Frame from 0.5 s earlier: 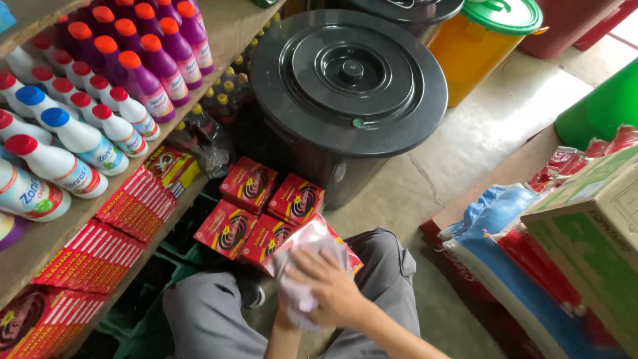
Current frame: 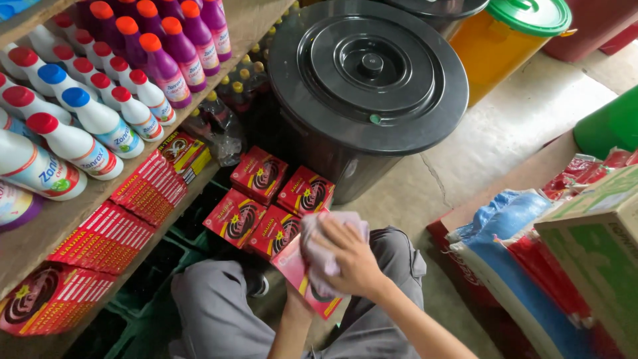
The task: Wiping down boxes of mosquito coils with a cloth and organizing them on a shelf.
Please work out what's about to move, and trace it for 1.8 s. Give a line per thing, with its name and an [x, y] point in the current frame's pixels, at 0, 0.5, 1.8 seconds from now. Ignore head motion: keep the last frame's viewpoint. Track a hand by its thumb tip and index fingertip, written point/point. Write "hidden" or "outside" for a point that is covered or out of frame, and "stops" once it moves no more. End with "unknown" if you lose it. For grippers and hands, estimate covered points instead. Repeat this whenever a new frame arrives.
pale lilac cloth: [331, 247] [330, 228] [302, 265]
red mosquito coil box: [311, 269] [313, 270] [322, 251]
left hand: [294, 253]/[317, 233] [292, 243]/[317, 224] [268, 301]/[286, 239]
right hand: [319, 278]/[309, 241] [310, 260]/[306, 218] [283, 316]/[282, 247]

